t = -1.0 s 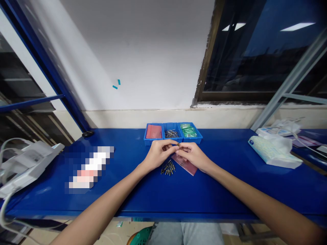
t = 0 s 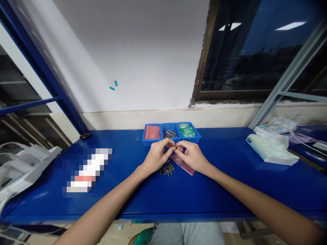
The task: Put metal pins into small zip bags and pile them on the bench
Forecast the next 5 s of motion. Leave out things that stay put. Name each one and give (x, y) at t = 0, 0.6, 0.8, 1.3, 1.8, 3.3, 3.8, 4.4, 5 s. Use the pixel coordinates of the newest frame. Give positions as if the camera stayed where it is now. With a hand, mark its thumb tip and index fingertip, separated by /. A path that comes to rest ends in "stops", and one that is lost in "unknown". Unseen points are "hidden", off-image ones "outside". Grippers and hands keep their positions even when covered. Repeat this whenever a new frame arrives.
left hand: (174, 148)/(176, 146) (173, 150)/(175, 148) (173, 149)/(174, 148) (176, 147)/(175, 144) (172, 147)/(174, 146) (166, 144)/(171, 143) (168, 147)/(172, 147) (167, 147)/(170, 143) (163, 163)/(164, 158)
right hand: (176, 149)/(175, 151) (176, 148)/(176, 152) (175, 148)/(176, 151) (175, 151)/(175, 154) (174, 151)/(175, 154) (180, 154)/(180, 154) (181, 154)/(180, 153) (173, 168)/(170, 170) (173, 167)/(170, 168)

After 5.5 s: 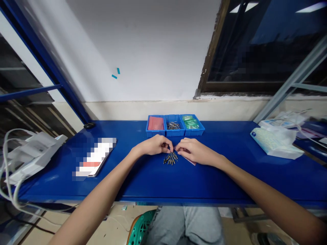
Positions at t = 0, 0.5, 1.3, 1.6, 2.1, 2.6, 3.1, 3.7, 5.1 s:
metal pin: hidden hidden (171, 148) (173, 144) (178, 140) (177, 140) (177, 139) (182, 139) (178, 138)
left hand: (169, 152)/(173, 153) (169, 151)/(172, 153) (168, 148)/(171, 149) (172, 143)/(173, 145) (175, 140)/(179, 139) (176, 141)/(177, 141) (175, 139)/(177, 139) (181, 141)/(182, 140) (178, 138)/(179, 138)
right hand: (178, 151)/(177, 153) (178, 152)/(177, 153) (176, 151)/(176, 153) (177, 148)/(178, 150) (180, 143)/(180, 147) (179, 143)/(179, 147) (178, 143)/(179, 147) (180, 142)/(177, 142) (180, 139)/(178, 142)

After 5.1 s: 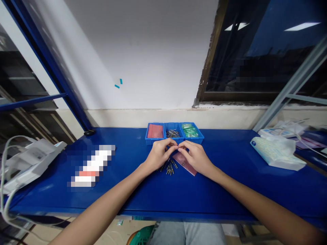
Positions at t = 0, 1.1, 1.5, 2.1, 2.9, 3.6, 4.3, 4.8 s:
metal pin: (158, 167) (158, 167) (160, 166) (171, 142) (176, 145) stops
left hand: (178, 147)/(178, 147) (163, 157)/(162, 157) (160, 167)/(160, 167) (172, 146)/(175, 141) (175, 147)/(178, 141) (176, 145)/(175, 146) (175, 146)/(177, 146) (176, 148)/(178, 146)
right hand: (180, 148)/(178, 150) (174, 158)/(174, 160) (175, 158)/(174, 161) (176, 154)/(176, 156) (178, 147)/(177, 151) (177, 150)/(178, 155) (180, 148)/(177, 149) (178, 146)/(178, 149)

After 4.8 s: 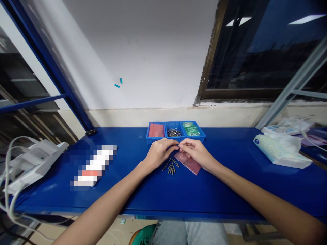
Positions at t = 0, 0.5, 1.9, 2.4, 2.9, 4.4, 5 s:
metal pin: hidden hidden (170, 159) (171, 157) (170, 151) (176, 143) (178, 147)
left hand: (178, 147)/(179, 145) (176, 144)/(177, 145) (170, 153)/(172, 152) (171, 157)/(172, 156) (170, 151)/(170, 153) (171, 145)/(178, 145) (179, 153)/(180, 150)
right hand: (179, 145)/(179, 149) (178, 148)/(177, 148) (177, 157)/(176, 158) (177, 157)/(176, 158) (177, 156)/(176, 157) (178, 151)/(178, 154) (177, 149)/(174, 149)

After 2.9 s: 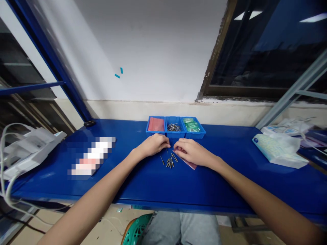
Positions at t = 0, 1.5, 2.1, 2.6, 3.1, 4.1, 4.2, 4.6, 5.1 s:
metal pin: (169, 146) (175, 138) (178, 142) (176, 140) (175, 138) (176, 138) (177, 137) (176, 141) (177, 126)
left hand: (169, 145)/(169, 147) (171, 139)/(177, 139) (179, 147)/(180, 145) (173, 140)/(175, 138) (174, 139)/(175, 139) (174, 140)/(177, 135) (173, 138)/(177, 133) (176, 139)/(173, 138) (171, 146)/(170, 144)
right hand: (176, 150)/(175, 151) (177, 146)/(178, 149) (176, 144)/(174, 143) (178, 142)/(177, 145) (178, 140)/(176, 143) (179, 138)/(177, 142) (179, 139)/(177, 142) (177, 142)/(176, 144) (180, 128)/(178, 130)

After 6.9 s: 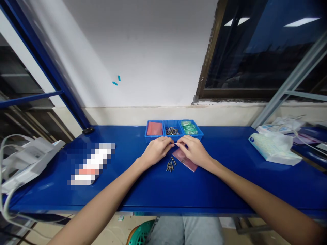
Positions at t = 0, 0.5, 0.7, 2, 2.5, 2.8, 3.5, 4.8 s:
left hand: (173, 145)/(173, 145) (173, 145)/(176, 143) (174, 145)/(175, 144) (174, 142)/(175, 142) (174, 145)/(177, 143) (174, 146)/(176, 145) (175, 143)/(175, 140) (173, 139)/(172, 133)

